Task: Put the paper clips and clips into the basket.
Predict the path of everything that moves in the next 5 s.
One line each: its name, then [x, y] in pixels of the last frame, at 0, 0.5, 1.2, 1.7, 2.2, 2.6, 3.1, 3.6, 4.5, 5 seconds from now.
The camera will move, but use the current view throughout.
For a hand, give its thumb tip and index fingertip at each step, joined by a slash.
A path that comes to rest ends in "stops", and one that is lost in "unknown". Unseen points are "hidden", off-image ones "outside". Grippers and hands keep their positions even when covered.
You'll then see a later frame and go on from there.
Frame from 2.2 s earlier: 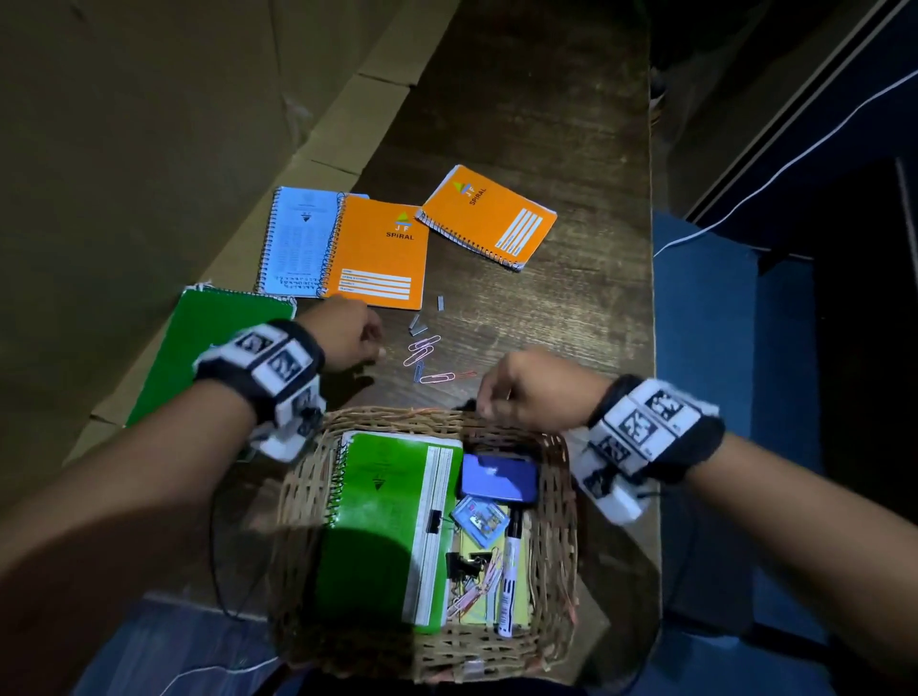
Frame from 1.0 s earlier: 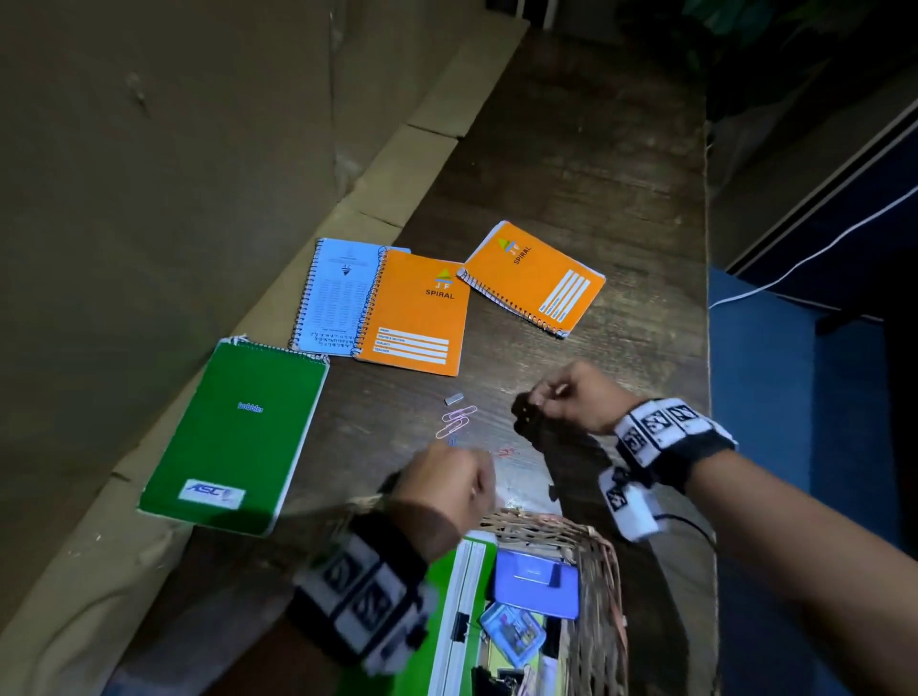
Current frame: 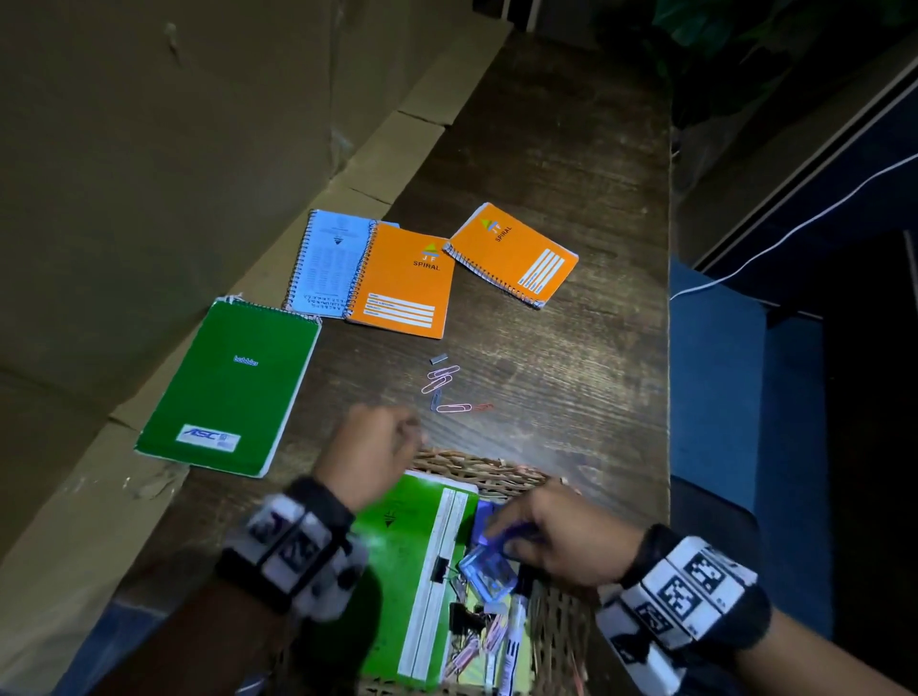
pink paper clip: [453, 408] [453, 408] [453, 408] [453, 408] [453, 408] [453, 408] [448, 408] [514, 386] [528, 573] [498, 594]
red paper clip: [483, 408] hidden hidden [515, 559] hidden hidden hidden hidden hidden hidden
left hand: [424, 433]/[423, 431] [439, 366]/[448, 353] [433, 372]/[429, 365] [418, 374]/[418, 370] [475, 426]/[456, 436] [474, 589]/[470, 553] [440, 540]/[432, 507] [421, 363]/[435, 348] [475, 434]/[479, 435] [441, 473]/[454, 471]
right hand: [513, 545]/[483, 540] [503, 401]/[487, 397] [506, 410]/[512, 407] [535, 549]/[505, 559] [541, 441]/[525, 437] [479, 409]/[474, 399] [462, 405]/[477, 400] [538, 397]/[519, 384] [542, 577]/[536, 579] [517, 576]/[494, 584]

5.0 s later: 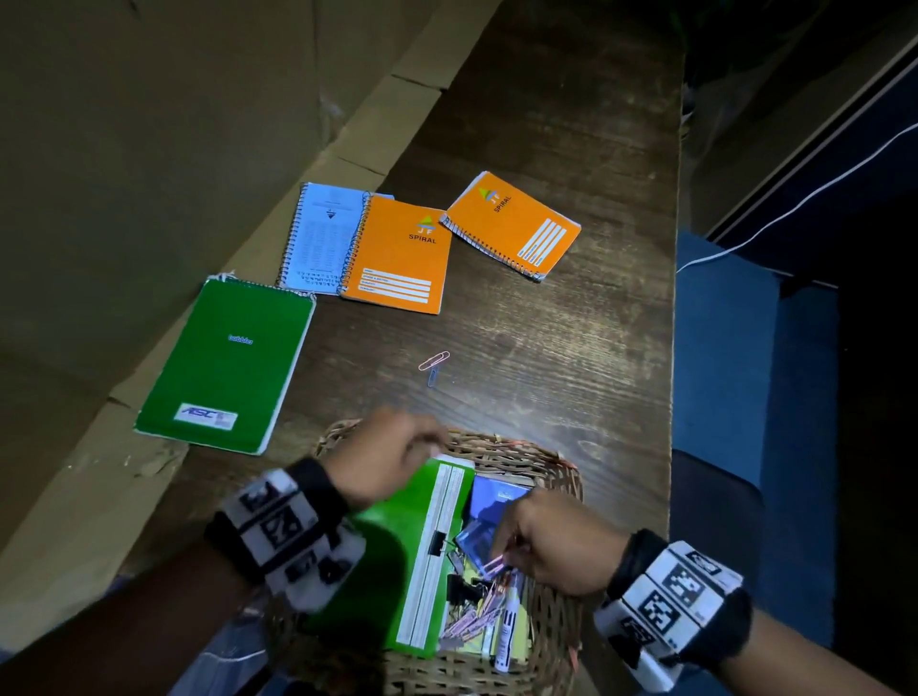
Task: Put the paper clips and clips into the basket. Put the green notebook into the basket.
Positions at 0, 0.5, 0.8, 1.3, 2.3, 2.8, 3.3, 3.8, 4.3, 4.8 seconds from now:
green spiral notebook with ASC label: [229, 360] [229, 360] [229, 360] [229, 360] [229, 360] [238, 364] [241, 363] [358, 512] [375, 564] [389, 551]
pink paper clip: [433, 360] [421, 370] [413, 376] [397, 389] hidden hidden hidden hidden hidden hidden
left hand: [435, 448]/[449, 446] [435, 375]/[423, 354] [449, 357]/[442, 346] [398, 367]/[409, 367] [306, 413]/[315, 401] [210, 382]/[174, 370] [160, 391]/[175, 370] [149, 674]/[187, 563] [264, 605]/[272, 584] [325, 607]/[333, 566]
right hand: [512, 549]/[489, 556] [524, 396]/[505, 392] [525, 383]/[503, 380] [435, 375]/[418, 373] [507, 567]/[486, 568] [266, 347]/[276, 355] [297, 372]/[304, 370] [402, 634]/[432, 599] [428, 601]/[457, 620] [439, 573]/[449, 582]

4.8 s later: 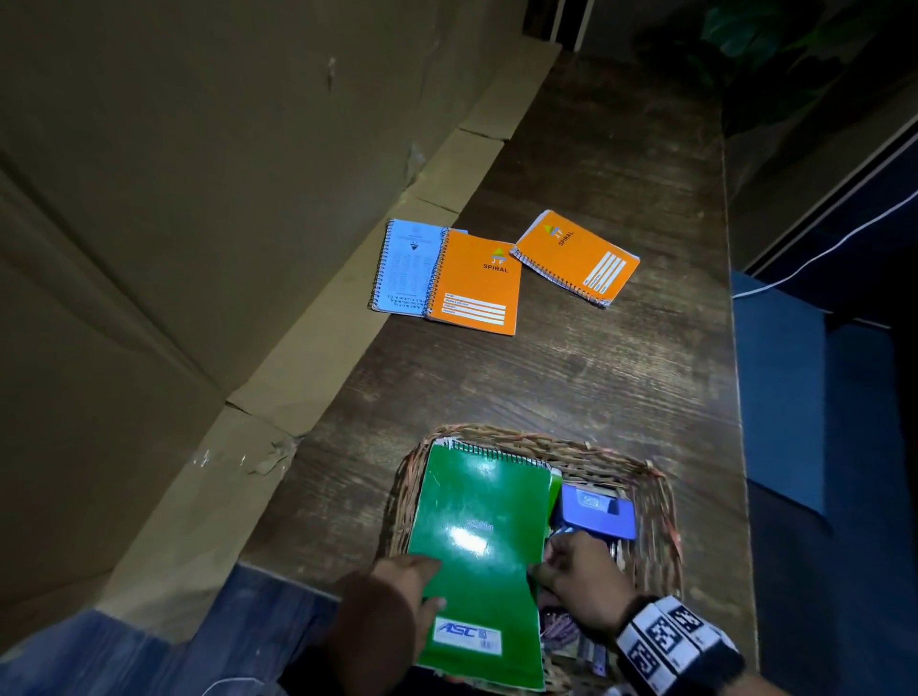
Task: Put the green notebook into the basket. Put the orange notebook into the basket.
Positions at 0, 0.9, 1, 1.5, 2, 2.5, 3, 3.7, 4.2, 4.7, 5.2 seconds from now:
green spiral notebook with ASC label: [478, 557] [482, 533] stops
orange spiral notebook: [476, 283] [476, 283] [476, 282] [473, 287] [482, 371] [487, 541] [480, 525] [479, 515] stops
orange spiral notebook: [575, 257] [575, 257] [575, 257] [575, 257] [575, 257] [575, 257] [575, 257] [575, 257] [569, 258] [585, 297] [539, 466]
left hand: [442, 596]/[443, 560] [417, 294]/[415, 294] [436, 280]/[425, 279] [451, 292]/[449, 289] [447, 391]/[452, 377] [438, 571]/[427, 555] [446, 562]/[443, 535] [541, 277]/[550, 272] [555, 273]/[554, 279] [557, 287]/[560, 280] [495, 451]/[498, 431]
right hand: [534, 576]/[548, 583] [510, 310]/[513, 320] [508, 305]/[513, 318] [503, 306]/[506, 307] [538, 386]/[542, 369] [546, 578]/[528, 530] [530, 554]/[541, 551] [615, 302]/[616, 298] [600, 264]/[615, 244] [617, 307]/[619, 310] [604, 476]/[603, 464]

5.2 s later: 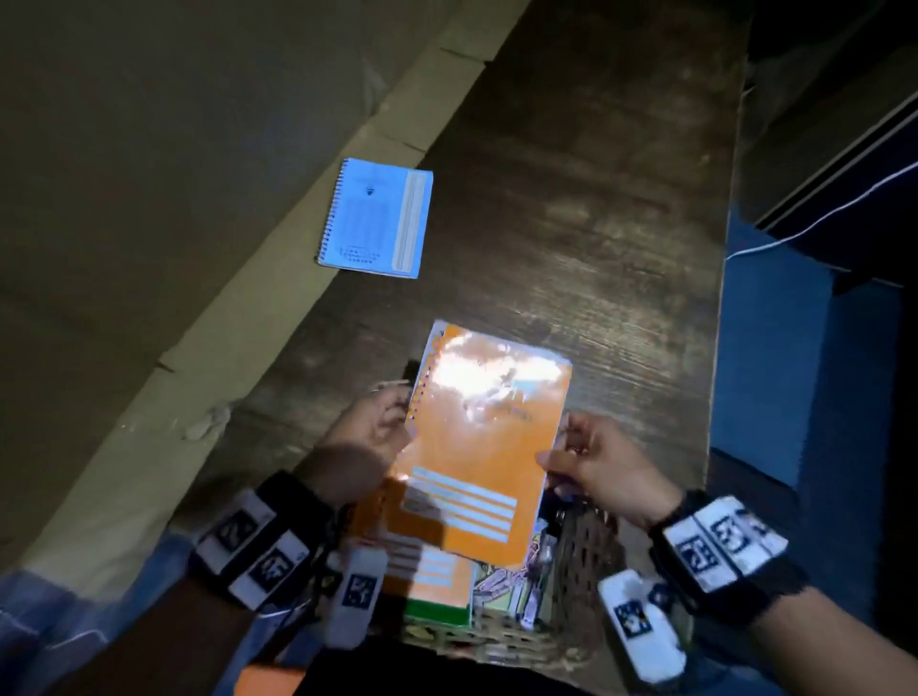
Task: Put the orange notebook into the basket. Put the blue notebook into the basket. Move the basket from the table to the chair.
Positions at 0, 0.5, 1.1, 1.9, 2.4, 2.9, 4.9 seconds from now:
orange spiral notebook: [478, 442] [424, 510] [480, 479] stops
blue spiral notebook: [376, 218] [376, 218] [376, 218] [381, 222] [435, 300] [425, 479] [462, 425]
wicker basket: [480, 557] [480, 557] [480, 557] [480, 557] [480, 557] [480, 557] [484, 473]
left hand: [418, 432]/[430, 407] [370, 512]/[365, 454] [327, 376]/[331, 358] [350, 225]/[345, 227] [375, 336]/[385, 321] [361, 515]/[348, 490] [380, 453]/[385, 402]
right hand: [541, 458]/[542, 445] [486, 507]/[480, 509] [468, 421]/[503, 454] [396, 240]/[417, 257] [491, 319]/[487, 307] [478, 499]/[487, 512] [551, 509]/[568, 483]

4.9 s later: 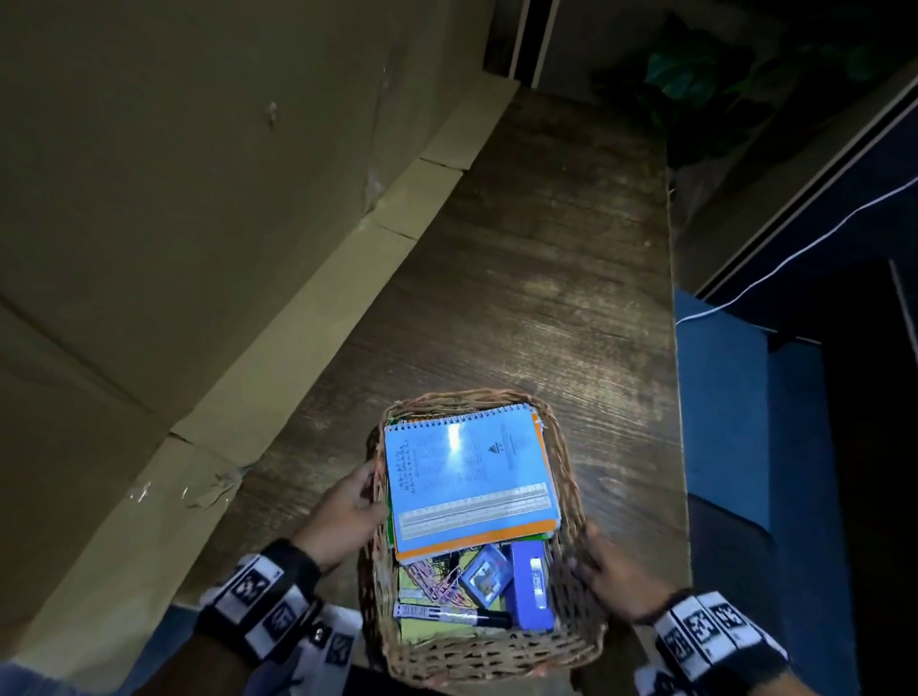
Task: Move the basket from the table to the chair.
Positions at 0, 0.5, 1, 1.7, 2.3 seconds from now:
wicker basket: [480, 534] [489, 520] [497, 507] [618, 310] [612, 309]

